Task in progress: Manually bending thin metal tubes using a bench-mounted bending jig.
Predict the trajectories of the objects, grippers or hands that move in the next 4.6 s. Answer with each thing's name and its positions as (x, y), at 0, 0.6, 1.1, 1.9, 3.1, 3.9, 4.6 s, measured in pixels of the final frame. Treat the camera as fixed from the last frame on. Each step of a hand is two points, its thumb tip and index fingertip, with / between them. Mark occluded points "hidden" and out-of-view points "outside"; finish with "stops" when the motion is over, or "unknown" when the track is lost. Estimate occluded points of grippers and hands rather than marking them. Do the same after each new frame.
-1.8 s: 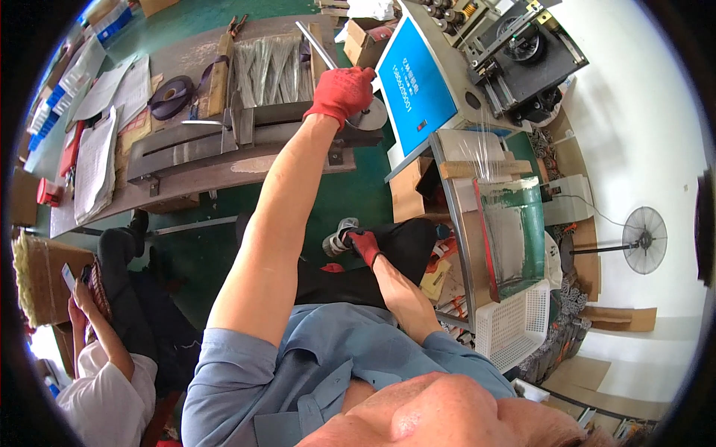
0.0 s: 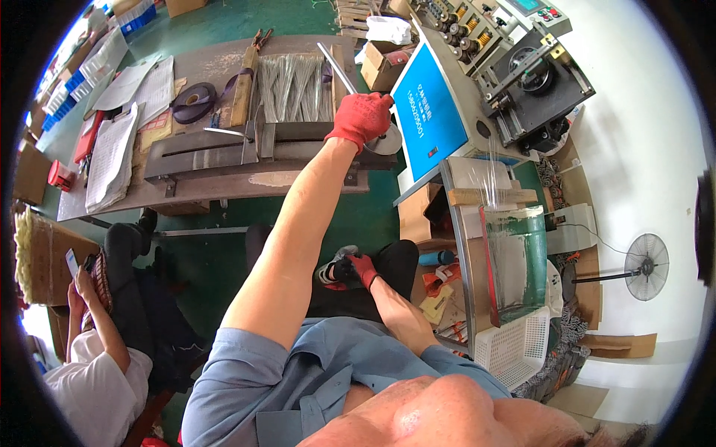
right hand: (348, 254)/(351, 257) (351, 252)/(355, 255) (352, 252)/(354, 253) (351, 252)/(354, 254) (350, 254)/(353, 256) (357, 244)/(358, 245) (364, 239)/(364, 240)

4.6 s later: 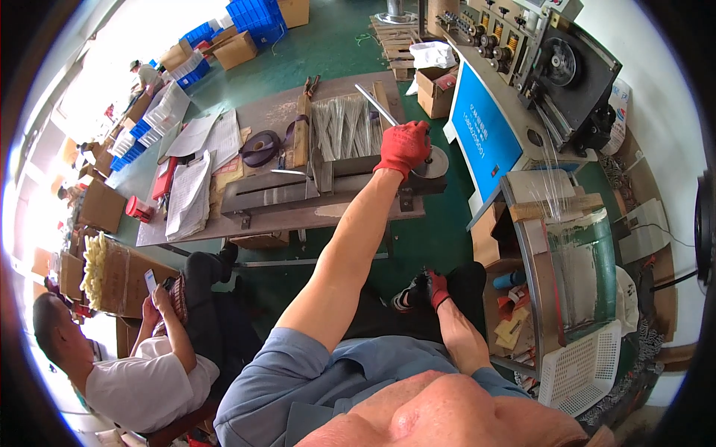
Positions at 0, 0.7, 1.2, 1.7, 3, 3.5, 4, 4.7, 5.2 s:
bundle of thin metal tubes: (563, 240) (563, 240) (563, 240) (563, 240) (563, 240) (563, 240) (563, 240) (557, 226) (562, 221)
right hand: (428, 266)/(428, 268) (427, 266)/(424, 270) (424, 267)/(421, 271) (425, 267)/(420, 270) (463, 255)/(453, 250) (548, 279)/(561, 266) (554, 243)/(557, 240) (538, 220)/(542, 219) (540, 216)/(542, 203)

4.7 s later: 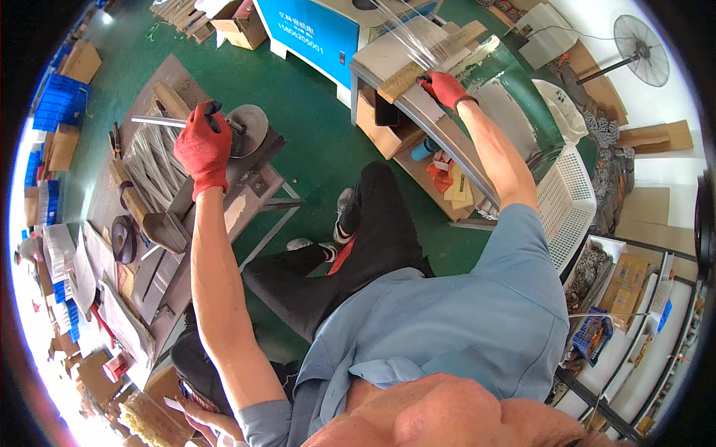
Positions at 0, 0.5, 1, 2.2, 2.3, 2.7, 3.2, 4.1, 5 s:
bundle of thin metal tubes: (444, 80) (447, 76) (460, 81) (448, 93) (449, 90) (446, 74) (553, 85) (542, 92) (606, 70)
left hand: (216, 114)/(213, 104) (214, 117)/(211, 104) (209, 118)/(208, 106) (213, 120)/(209, 108) (215, 118)/(211, 106) (215, 115)/(211, 105) (211, 113)/(209, 104) (209, 112)/(204, 104) (219, 109)/(197, 94)
right hand: (418, 82)/(423, 78) (417, 80)/(412, 65) (386, 86)/(378, 59) (422, 85)/(432, 77) (426, 83)/(434, 76) (431, 65)/(442, 64) (570, 37)/(565, 40) (563, 70)/(568, 70) (647, 55)/(624, 30)

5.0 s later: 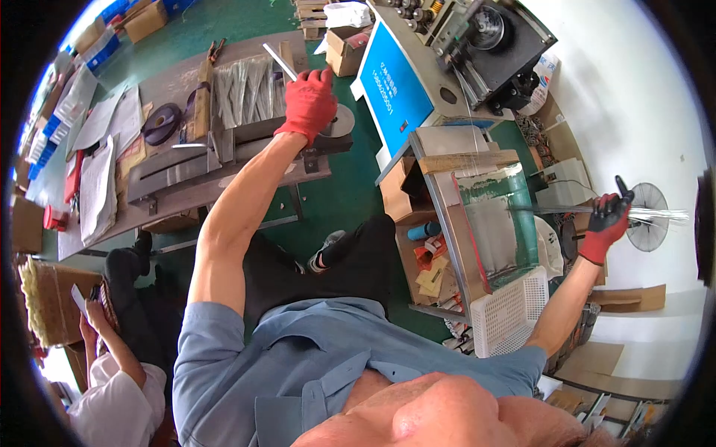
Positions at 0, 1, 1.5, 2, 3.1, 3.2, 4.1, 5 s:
bundle of thin metal tubes: (593, 209) (372, 21) (305, 57) (297, 43) outside outside outside (299, 3)
left hand: (332, 94)/(328, 73) (319, 106)/(322, 89) (293, 97)/(295, 85) (294, 108)/(294, 96) (289, 113)/(292, 98) stops
right hand: (626, 194)/(615, 177) (424, 17)/outside outside unknown

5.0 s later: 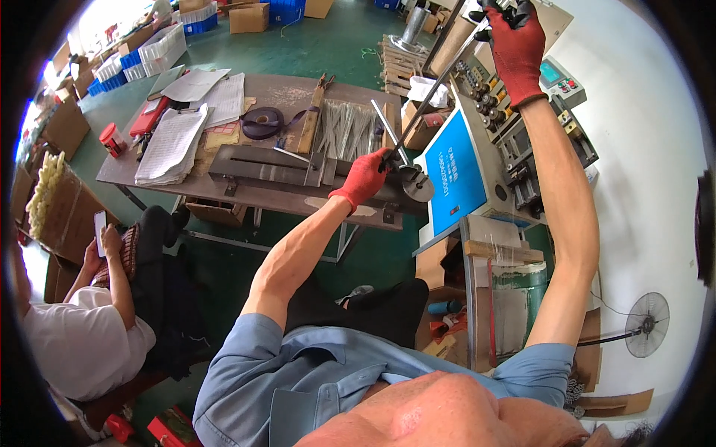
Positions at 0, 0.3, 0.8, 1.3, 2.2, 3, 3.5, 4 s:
bundle of thin metal tubes: (436, 87) (434, 90) (435, 100) (440, 90) (410, 125) (384, 118) (400, 115) (389, 165)
left hand: (384, 166)/(391, 155) (385, 167)/(392, 155) (386, 172)/(391, 159) (385, 170)/(392, 158) (386, 168)/(395, 161) (377, 157)/(386, 151) (372, 135)/(379, 125) (339, 174)/(348, 166)

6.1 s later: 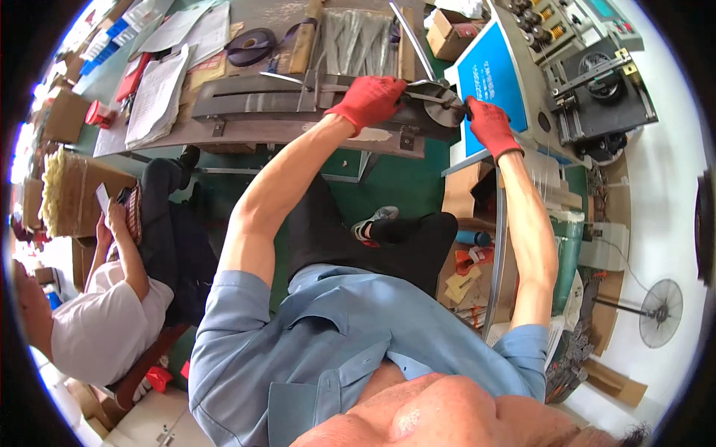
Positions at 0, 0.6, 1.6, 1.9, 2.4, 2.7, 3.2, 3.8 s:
bending jig's metal lever handle: (412, 39) (412, 39) (412, 39) (412, 39) (412, 39) (412, 39) (412, 39) (484, 121)
right hand: (476, 113)/(467, 103) (474, 112)/(468, 100) (465, 108)/(465, 102) (464, 107)/(465, 101) (465, 108)/(469, 98) (462, 115)/(466, 92) (461, 116)/(429, 67) (488, 165)/(504, 128)

